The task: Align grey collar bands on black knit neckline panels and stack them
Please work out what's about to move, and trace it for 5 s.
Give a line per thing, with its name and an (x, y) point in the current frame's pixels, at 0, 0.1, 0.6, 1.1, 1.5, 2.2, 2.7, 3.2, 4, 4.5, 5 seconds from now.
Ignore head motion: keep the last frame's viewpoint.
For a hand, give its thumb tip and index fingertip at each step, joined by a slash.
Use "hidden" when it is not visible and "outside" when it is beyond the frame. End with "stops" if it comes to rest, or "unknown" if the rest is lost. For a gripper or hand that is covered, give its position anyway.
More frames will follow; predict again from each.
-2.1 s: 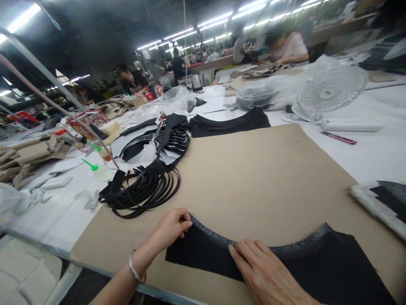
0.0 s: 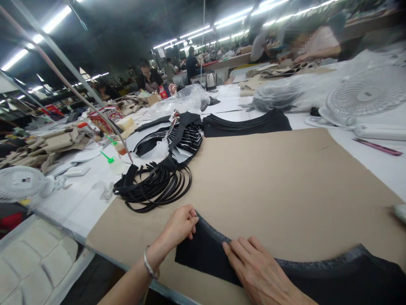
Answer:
black curved neckline panel: (282, 280) (281, 279) (280, 278) (280, 277) (279, 278) (278, 281) (270, 279) (268, 280) (264, 274) stops
left hand: (196, 219)/(196, 220) (196, 219)/(196, 219) (196, 218)/(195, 220) (195, 219)/(195, 220) (194, 213)/(190, 212) (190, 230)/(203, 224) (195, 219)/(203, 216) (194, 220)/(200, 219) (193, 213)/(199, 216) (190, 213)/(200, 219) (188, 215)/(199, 217)
right hand: (237, 261)/(225, 248) (237, 260)/(224, 247) (238, 260)/(224, 247) (241, 260)/(226, 252) (242, 261)/(225, 249) (218, 251)/(205, 238) (208, 230)/(205, 219) (209, 227)/(204, 219) (205, 223)/(199, 220) (206, 225)/(199, 223) (206, 228)/(198, 222)

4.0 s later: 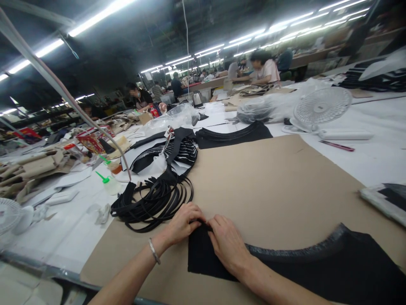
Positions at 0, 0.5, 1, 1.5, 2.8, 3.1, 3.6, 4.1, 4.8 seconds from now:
black curved neckline panel: (277, 270) (276, 270) (276, 270) (274, 269) (256, 265) (256, 265) (255, 268) (260, 270) (269, 273)
left hand: (200, 222)/(206, 224) (197, 223)/(208, 228) (196, 225)/(207, 226) (192, 237)/(203, 231) (190, 242)/(201, 232) (190, 242)/(202, 232) (189, 241)/(201, 233) (189, 242)/(201, 233) (184, 249)/(194, 244)
right hand: (213, 231)/(207, 229) (215, 233)/(207, 232) (215, 237)/(206, 231) (215, 236)/(204, 230) (207, 238)/(196, 223) (204, 240)/(195, 223) (202, 225)/(195, 214) (203, 233)/(195, 220) (224, 241)/(213, 222)

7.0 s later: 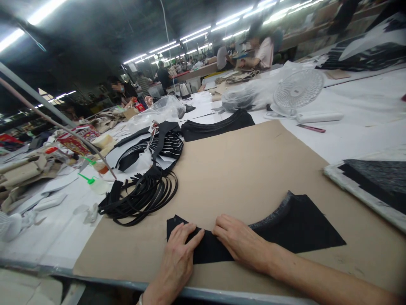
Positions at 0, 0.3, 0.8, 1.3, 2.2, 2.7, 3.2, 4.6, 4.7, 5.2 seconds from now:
black curved neckline panel: (238, 246) (239, 247) (242, 248) (243, 251) (246, 252) (249, 252) (254, 252) (248, 257) stops
left hand: (190, 242)/(205, 231) (193, 243)/(206, 233) (196, 246)/(213, 232) (194, 251)/(218, 235) (231, 241)/(245, 240) (232, 260)/(245, 239) (244, 260)/(249, 234) (253, 257)/(259, 242) (253, 258)/(260, 241) (260, 247)/(271, 242)
right hand: (221, 235)/(218, 242) (227, 237)/(224, 244) (234, 240)/(230, 246) (242, 240)/(242, 245) (255, 236)/(251, 239) (259, 240)/(260, 247) (263, 239)/(263, 249) (272, 243)/(276, 250) (274, 244)/(277, 248) (280, 246)/(279, 244)

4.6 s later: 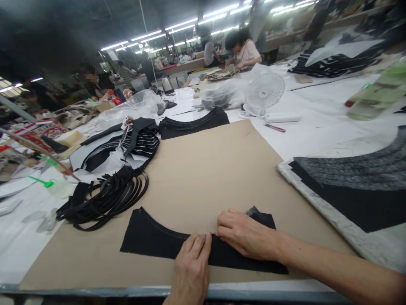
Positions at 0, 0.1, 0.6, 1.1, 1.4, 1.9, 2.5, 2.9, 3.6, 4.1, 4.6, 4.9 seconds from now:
black curved neckline panel: (200, 250) (199, 250) (199, 249) (201, 250) (203, 252) (203, 253) (202, 251) (202, 256) (201, 264) stops
left hand: (204, 250)/(212, 235) (204, 251)/(213, 235) (212, 240)/(223, 234) (210, 250)/(219, 232) (211, 255)/(223, 240) (212, 256)/(220, 245) (223, 240)/(235, 238) (223, 256)/(234, 239) (225, 264)/(231, 252) (232, 252)/(243, 240) (230, 254)/(240, 236) (230, 257)/(243, 242)
right hand: (222, 236)/(225, 242) (224, 236)/(227, 240) (229, 237)/(229, 236) (231, 239)/(231, 233) (235, 242)/(235, 234) (238, 244)/(237, 236) (248, 239)/(245, 237) (249, 237)/(251, 240) (252, 237)/(256, 242) (252, 239)/(253, 241) (259, 239)/(247, 237) (259, 237)/(256, 239)

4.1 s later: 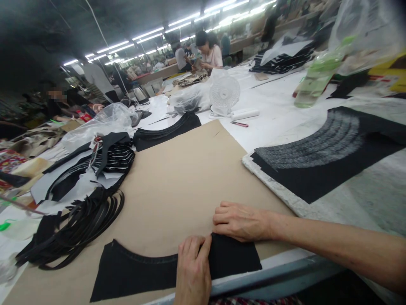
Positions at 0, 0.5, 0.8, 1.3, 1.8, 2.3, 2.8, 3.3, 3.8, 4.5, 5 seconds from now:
black curved neckline panel: (173, 272) (175, 270) (176, 269) (176, 268) (181, 262) (185, 261) (183, 260) (178, 261) (170, 276) (185, 263) (177, 264)
left hand: (204, 251)/(214, 237) (203, 253)/(211, 233) (204, 255)/(214, 238) (206, 253)/(217, 233) (210, 249)/(221, 230) (214, 243)/(226, 225) (216, 243)/(226, 226) (216, 242)/(226, 225) (211, 260)/(220, 236) (195, 262)/(191, 236) (152, 262)/(142, 239)
right hand: (221, 233)/(223, 234) (225, 232)/(217, 232) (227, 230)/(226, 232) (232, 230)/(230, 232) (237, 226)/(234, 227) (241, 221)/(233, 220) (241, 234)/(229, 221) (245, 224)/(233, 206) (238, 238)/(220, 220) (229, 249)/(215, 227) unknown

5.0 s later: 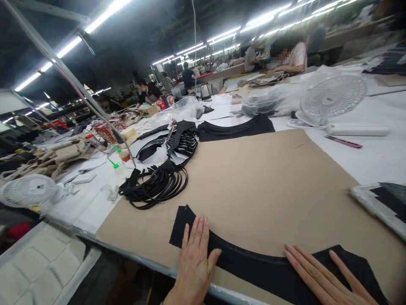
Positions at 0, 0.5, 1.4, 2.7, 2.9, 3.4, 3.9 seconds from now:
black curved neckline panel: (251, 269) (253, 266) (243, 185) (246, 152) stops
left hand: (215, 248)/(211, 222) (195, 226)/(195, 210) (198, 167)/(200, 166) (301, 194)/(307, 190) (395, 221)/outside (405, 221)/outside outside

